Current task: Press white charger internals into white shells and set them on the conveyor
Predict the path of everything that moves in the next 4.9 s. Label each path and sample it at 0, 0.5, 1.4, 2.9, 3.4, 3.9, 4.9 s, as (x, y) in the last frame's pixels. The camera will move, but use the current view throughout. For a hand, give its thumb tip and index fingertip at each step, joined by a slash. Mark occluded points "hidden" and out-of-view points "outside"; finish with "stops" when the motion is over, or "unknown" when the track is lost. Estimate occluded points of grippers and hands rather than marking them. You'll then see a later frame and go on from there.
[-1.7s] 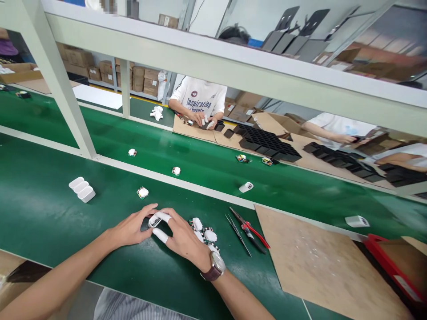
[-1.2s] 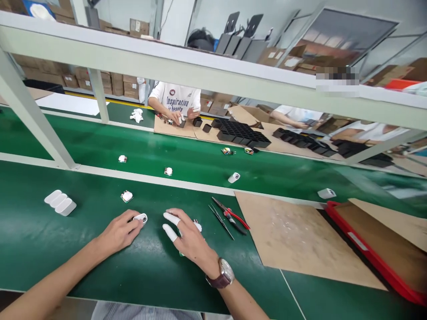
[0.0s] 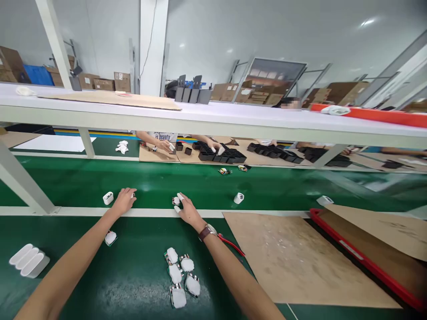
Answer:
white charger shell: (35, 265) (35, 265) (96, 271) (112, 271) (115, 266) (105, 203) (106, 214)
white charger internal module: (176, 202) (141, 270) (139, 279) (120, 272) hidden hidden hidden
white charger internal module: (132, 196) (138, 234) (138, 234) (138, 234) (138, 234) (138, 234) (138, 241)
left hand: (138, 197)/(139, 191) (104, 243)/(105, 225) (100, 278)/(98, 280) (126, 284)/(129, 254) (124, 276)/(127, 282) (115, 206)/(111, 207) (35, 259)/(33, 260)
right hand: (177, 205)/(176, 196) (150, 270)/(140, 262) (149, 285)/(141, 268) (130, 287)/(125, 274) (147, 269)/(142, 255) (152, 248)/(147, 237) (142, 251)/(135, 236)

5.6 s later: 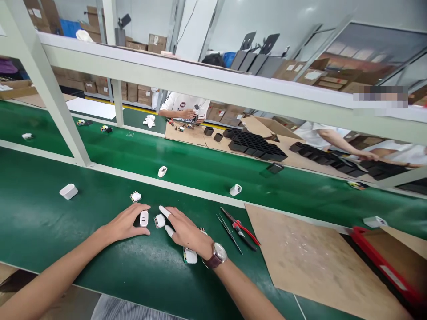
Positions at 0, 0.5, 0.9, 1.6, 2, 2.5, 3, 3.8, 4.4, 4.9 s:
white charger shell: (144, 218) (143, 217) (141, 218) (138, 217) (141, 216) (144, 215) (159, 207) (146, 167) stops
white charger shell: (69, 191) (69, 191) (69, 191) (69, 191) (69, 191) (69, 191) (69, 191) (72, 188) (140, 212) (134, 219)
white charger internal module: (159, 220) (160, 220) (153, 222) (151, 224) (149, 225) hidden hidden hidden hidden hidden
white charger internal module: (135, 196) (135, 196) (135, 196) (135, 196) (135, 196) (135, 196) (135, 196) (137, 196) (150, 219) (150, 219)
left hand: (148, 232)/(150, 209) (145, 229)/(149, 208) (145, 228)/(151, 209) (145, 230)/(152, 209) (146, 233)/(152, 210) (144, 229)/(151, 225) (146, 212)/(145, 216) (85, 185)/(81, 177) (150, 225)/(147, 206) (144, 237)/(145, 204)
right hand: (172, 226)/(158, 208) (167, 226)/(162, 212) (162, 228)/(152, 217) (159, 231)/(152, 229) (152, 232)/(147, 224) (151, 230)/(149, 217) (180, 234)/(176, 220) (137, 205)/(140, 201) (155, 231)/(151, 222) (155, 230)/(155, 204)

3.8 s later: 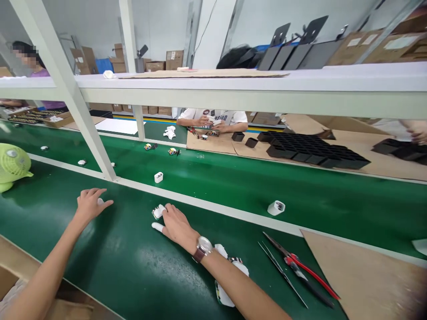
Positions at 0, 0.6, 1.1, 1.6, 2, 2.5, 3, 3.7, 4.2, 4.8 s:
white charger shell: (99, 204) (162, 234) (157, 241) (160, 242) (158, 241) (162, 244) (165, 243) (169, 237) (184, 225) (261, 239)
white charger internal module: (158, 212) (173, 239) (173, 241) (168, 245) (166, 244) (166, 246) (167, 244) hidden hidden hidden
left hand: (111, 199)/(108, 191) (172, 247)/(169, 224) (167, 261)/(167, 222) (163, 249)/(168, 223) (162, 249)/(168, 223) (164, 253)/(170, 228) (163, 252)/(170, 234) (166, 231)/(166, 234) (178, 220)/(178, 221) (243, 229)/(240, 231)
right hand: (158, 222)/(162, 218) (179, 255)/(174, 242) (179, 254)/(177, 224) (176, 253)/(168, 239) (176, 254)/(168, 245) (173, 257)/(167, 251) (169, 252)/(165, 241) (197, 260)/(191, 246) (237, 282)/(228, 269) (266, 270)/(290, 247)

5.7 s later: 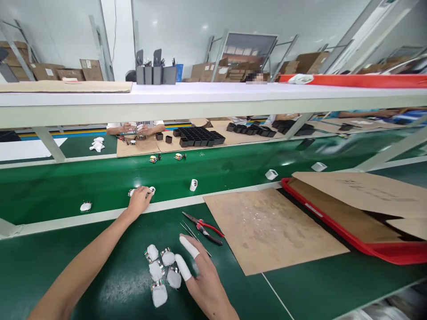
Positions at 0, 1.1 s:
white charger shell: (151, 191) (172, 188)
right hand: (185, 259)/(184, 237) (144, 262)/(142, 231)

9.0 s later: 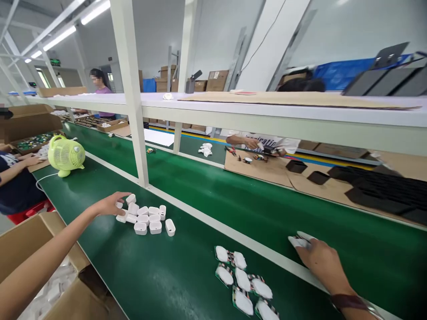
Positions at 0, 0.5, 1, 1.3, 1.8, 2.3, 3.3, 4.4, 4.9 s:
white charger internal module: (300, 243) (252, 255) (194, 271) (193, 272) (193, 272) (194, 277) (197, 281) (201, 278) (197, 274)
white charger shell: (170, 228) (170, 228) (170, 228) (170, 228) (170, 228) (170, 228) (183, 253) (190, 272) (189, 270)
handful of white charger shells: (127, 208) (124, 217) (124, 221) (128, 219) (127, 227) (130, 218) stops
left hand: (124, 213)/(130, 196) (124, 258)/(136, 251) (115, 223)/(127, 211) (126, 221)/(133, 210) (122, 229)/(128, 227) (124, 246)/(127, 220) (188, 264)/(193, 247) (188, 280)/(199, 254) (188, 281)/(198, 254)

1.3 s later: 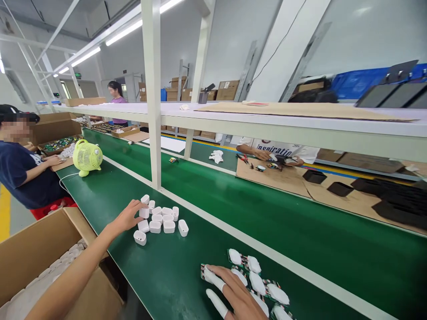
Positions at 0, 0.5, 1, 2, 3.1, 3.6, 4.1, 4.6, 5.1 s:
white charger internal module: (206, 272) (206, 271) (209, 273) (211, 277) (217, 271) (212, 268) (208, 266) hidden hidden
white charger shell: (183, 228) (183, 228) (183, 228) (195, 254) (203, 273) (202, 270) (204, 272) (204, 270) (211, 230)
left hand: (142, 217)/(149, 208) (139, 224)/(145, 223) (141, 239)/(143, 217) (202, 261)/(207, 245) (202, 277)/(214, 252) (202, 277)/(212, 252) (202, 278)/(212, 253) (203, 271)/(207, 273) (211, 227)/(210, 231)
right hand: (225, 300)/(206, 272) (226, 306)/(204, 281) (232, 300)/(219, 278) (216, 299)/(209, 266) (227, 289)/(219, 266) (225, 286)/(214, 274) (214, 282)/(207, 267) (213, 280)/(207, 260) (293, 315)/(283, 287)

